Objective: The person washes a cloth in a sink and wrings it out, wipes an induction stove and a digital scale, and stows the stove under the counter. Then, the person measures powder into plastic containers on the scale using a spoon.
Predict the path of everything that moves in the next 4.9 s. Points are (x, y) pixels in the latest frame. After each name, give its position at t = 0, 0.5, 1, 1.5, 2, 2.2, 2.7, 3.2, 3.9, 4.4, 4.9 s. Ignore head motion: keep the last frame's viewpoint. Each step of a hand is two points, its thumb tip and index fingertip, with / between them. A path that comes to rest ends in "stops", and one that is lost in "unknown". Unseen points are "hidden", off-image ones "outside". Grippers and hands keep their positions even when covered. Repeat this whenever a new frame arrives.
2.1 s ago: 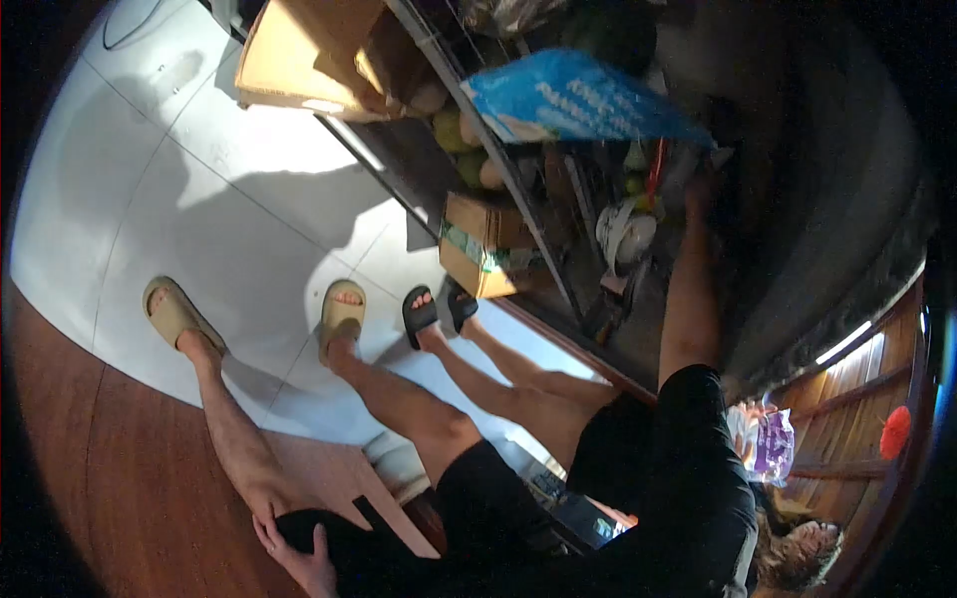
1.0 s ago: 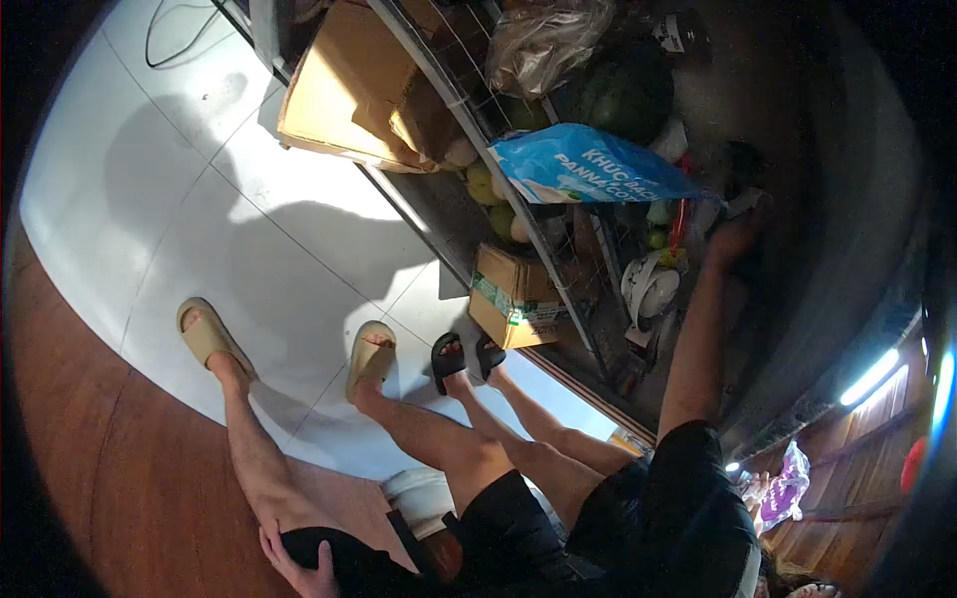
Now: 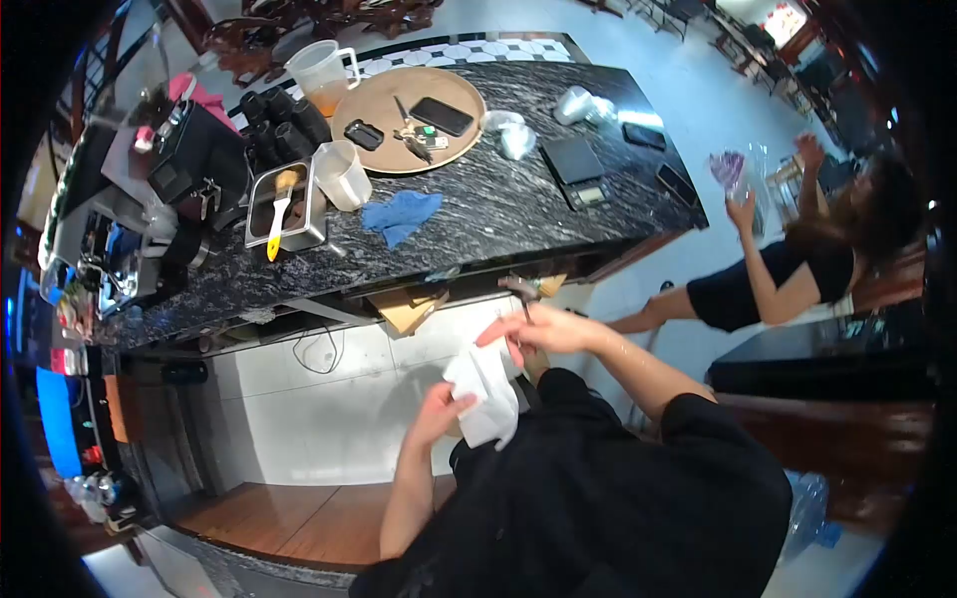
white paper tissue: (484, 395) (525, 306) (586, 226) (563, 208) (553, 165) (536, 112) (682, 137) (609, 104) (605, 121) (637, 119) hidden
metal spoon: (523, 299) (550, 263) (572, 232) (590, 206) (581, 168) (600, 84) (544, 93) (536, 96) (526, 126) (543, 116) (566, 40)
left hand: (472, 397)/(475, 378) (500, 293)/(509, 282) (575, 239)/(575, 223) (537, 206)/(547, 201) (554, 169)/(561, 168) (533, 112)/(541, 107) (696, 160)/(700, 152) (619, 131)/(627, 128) (594, 130)/(603, 120) (629, 144)/(641, 134) (619, 141)/(628, 139)
right hand: (518, 339)/(486, 348) (576, 330)/(558, 326) (607, 244)/(608, 261) (601, 211)/(598, 229) (600, 174)/(599, 183) (614, 105)/(612, 116) (560, 103)/(560, 110) (553, 111)/(551, 113) (546, 128)/(545, 133) (562, 115)/(564, 122) (580, 52)/(567, 56)

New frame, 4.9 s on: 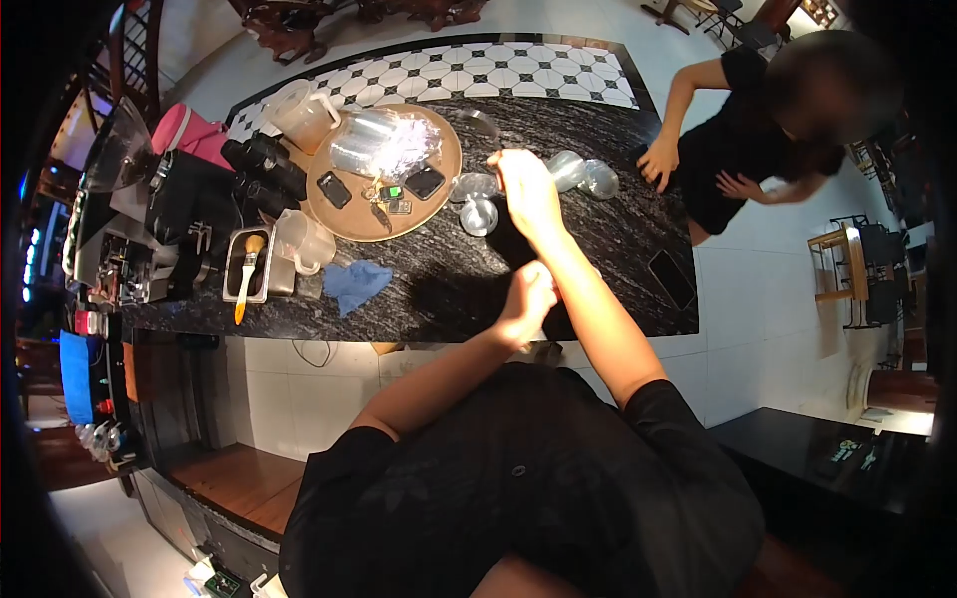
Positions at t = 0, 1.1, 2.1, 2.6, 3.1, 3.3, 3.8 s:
white paper tissue: hidden (485, 223) (473, 212) (471, 222) (450, 224) (464, 223) (497, 245)
metal spoon: (492, 139) (493, 198) (493, 232) (489, 247) (506, 250) (513, 217) (490, 225)
left hand: (556, 272)/(572, 267) (490, 229)/(501, 212) (458, 219)/(463, 211) (465, 226)/(475, 213) (439, 222)/(449, 213) (441, 218)/(453, 210) (495, 256)/(504, 239)
right hand: (504, 162)/(493, 161) (505, 230)/(499, 247) (501, 247)/(502, 263) (493, 259)/(495, 273) (527, 263)/(537, 269) (526, 242)/(525, 261) (506, 257)/(497, 263)

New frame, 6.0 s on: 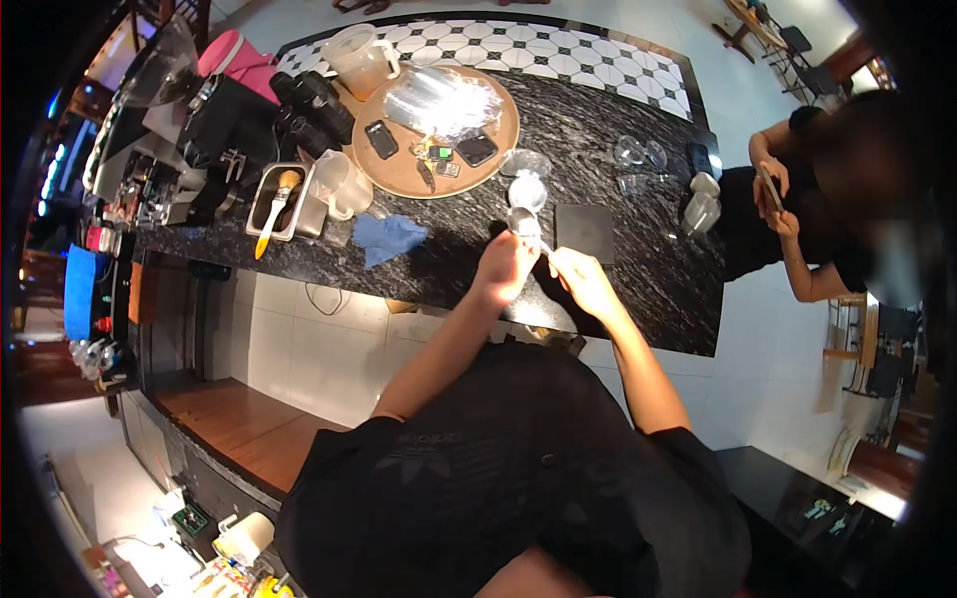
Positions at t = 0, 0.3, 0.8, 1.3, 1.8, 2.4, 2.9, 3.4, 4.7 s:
white paper tissue: (526, 239) (535, 253) (494, 254) (508, 231) (511, 243) hidden hidden (484, 260) (435, 269)
metal spoon: (535, 241) (527, 236) (480, 242) (512, 226) (516, 228) (514, 229) (473, 237) (377, 236) (600, 266)
left hand: (525, 237)/(532, 235) (524, 260)/(532, 254) (487, 255)/(496, 249) (505, 242)/(511, 244) (508, 243)/(510, 246) (496, 279)/(502, 290) (475, 233)/(486, 243) (374, 228)/(391, 235) (541, 227)/(524, 182)
right hand: (557, 259)/(557, 273) (539, 254)/(531, 260) (495, 261)/(494, 268) (517, 230)/(498, 227) (518, 239)/(507, 235) (510, 241)/(499, 240) (485, 273)/(477, 279) (478, 261)/(474, 258) (590, 273)/(588, 273)

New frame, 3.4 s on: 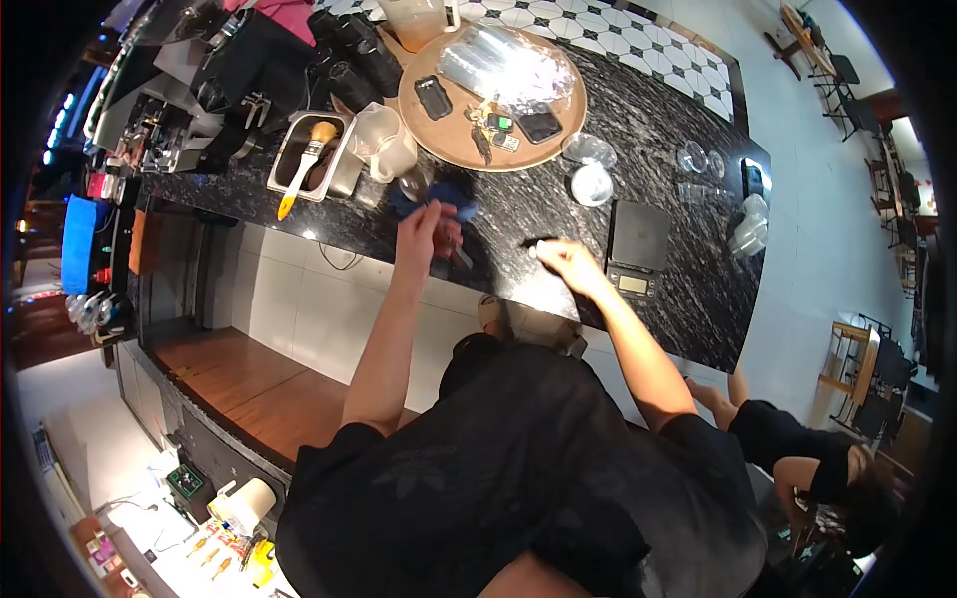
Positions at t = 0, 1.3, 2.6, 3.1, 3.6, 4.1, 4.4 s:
white paper tissue: (540, 250) (481, 250) stops
metal spoon: (434, 214) (658, 277) (738, 320) (702, 310) (639, 313) (658, 322) (669, 316)
stack of clear lidded plastic containers: (591, 184) (595, 184) (710, 291) stops
clear plastic container with hinged lid: hidden hidden hidden (702, 247) (648, 240) stops
left hand: (432, 204)/(450, 213) (604, 225)/(595, 175) (710, 310)/(730, 286) (726, 279)/(722, 241) (664, 266)/(676, 230) (648, 275)/(673, 248) (648, 271)/(662, 252)
right hand: (538, 253)/(533, 248) (648, 282)/(645, 282) (721, 327)/(719, 324) (697, 324)/(695, 312) (658, 319)/(656, 294) (664, 336)/(669, 313) (670, 326)/(673, 309)

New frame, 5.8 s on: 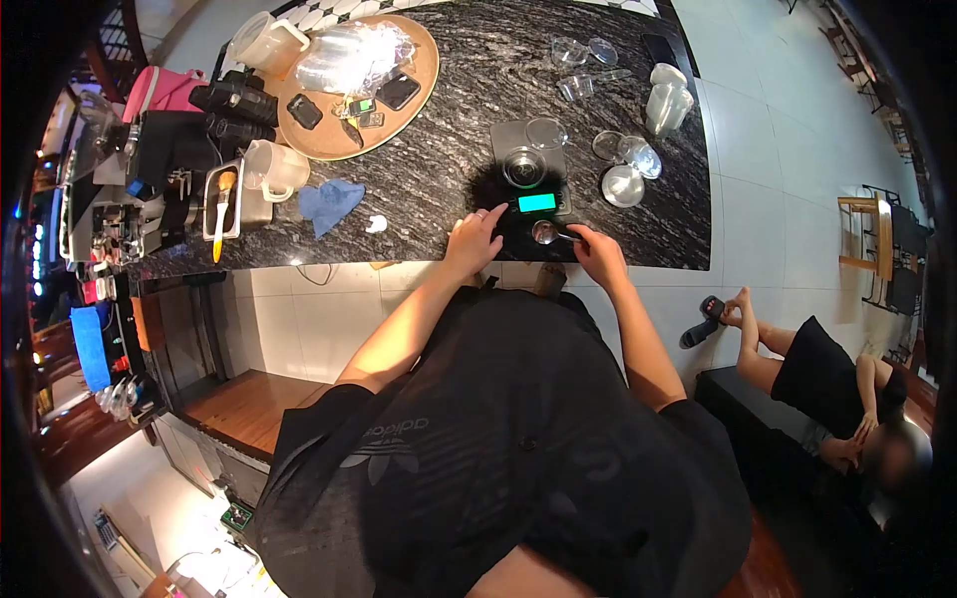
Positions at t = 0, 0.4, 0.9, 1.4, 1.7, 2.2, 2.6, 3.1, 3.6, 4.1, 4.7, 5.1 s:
metal spoon: (559, 235) (561, 240) (555, 243) (555, 244) (557, 242) (546, 229) (547, 228) (560, 238) (612, 215) (648, 194) (601, 176) (421, 156)
left hand: (499, 238)/(503, 204) (504, 239)/(510, 200) (505, 237)/(512, 199) (504, 233)/(513, 199) (507, 237)/(512, 201) (483, 236)/(480, 209) (520, 198)/(500, 157) (527, 188)/(516, 146) (466, 205)/(459, 187) (472, 236)/(472, 224) (443, 238)/(437, 222) (368, 219)/(361, 206)
right hand: (579, 246)/(573, 227) (580, 253)/(574, 236) (577, 257)/(572, 243) (578, 257)/(572, 245) (578, 254)/(572, 240) (572, 240)/(564, 213) (573, 241)/(566, 216) (581, 251)/(576, 227) (616, 233)/(621, 231) (661, 211)/(664, 210) (610, 198)/(609, 196) (437, 175)/(436, 174)

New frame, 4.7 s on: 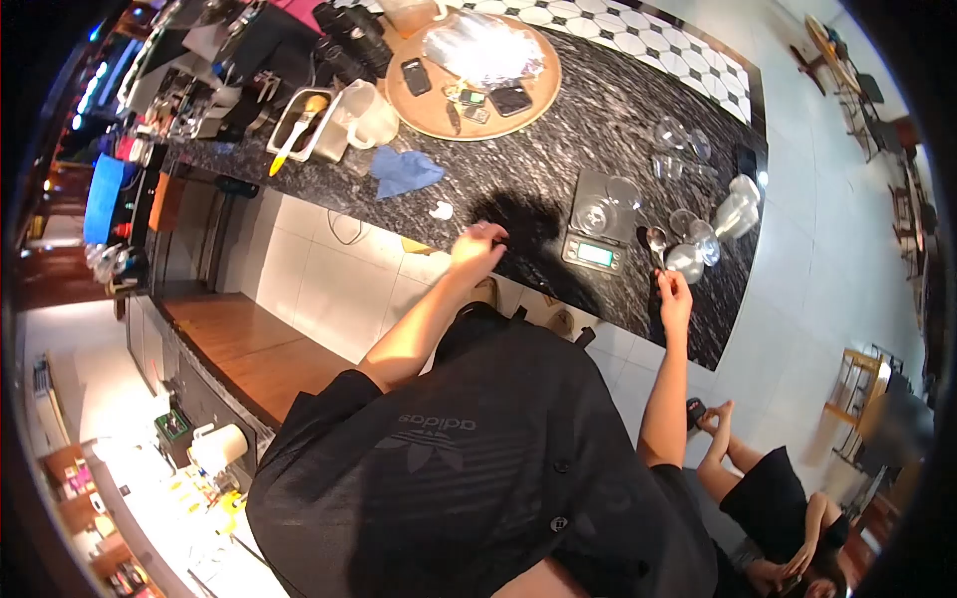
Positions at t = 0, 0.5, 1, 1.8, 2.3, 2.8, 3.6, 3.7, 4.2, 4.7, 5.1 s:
metal spoon: (659, 254) (517, 169) (482, 185) (712, 267) (708, 261) (717, 260) (709, 273) (703, 268) (694, 285) (688, 262) (688, 264)
stack of clear lidded plastic containers: (683, 263) (683, 263) (683, 263) (683, 263) (692, 272) (704, 274) (641, 132) (622, 117) (594, 118) stops
clear plastic container with hinged lid: hidden hidden hidden hidden hidden hidden (722, 279) (707, 262) stops
left hand: (503, 251)/(503, 234) (438, 203)/(438, 188) (357, 164)/(348, 162) (583, 254)/(586, 243) (684, 300)/(689, 249) (698, 296)/(708, 253) (654, 163)/(636, 108) (631, 142)/(616, 94) (604, 138)/(587, 98) (516, 172)/(502, 145) (507, 264)/(497, 245)
right hand: (660, 277)/(659, 275) (525, 193)/(523, 191) (488, 207)/(487, 205) (698, 277)/(707, 288) (703, 278)/(710, 280) (721, 281)/(722, 285) (712, 289)/(716, 289) (707, 284)/(712, 285) (702, 297)/(707, 300) (698, 280)/(703, 276) (697, 283)/(699, 279)

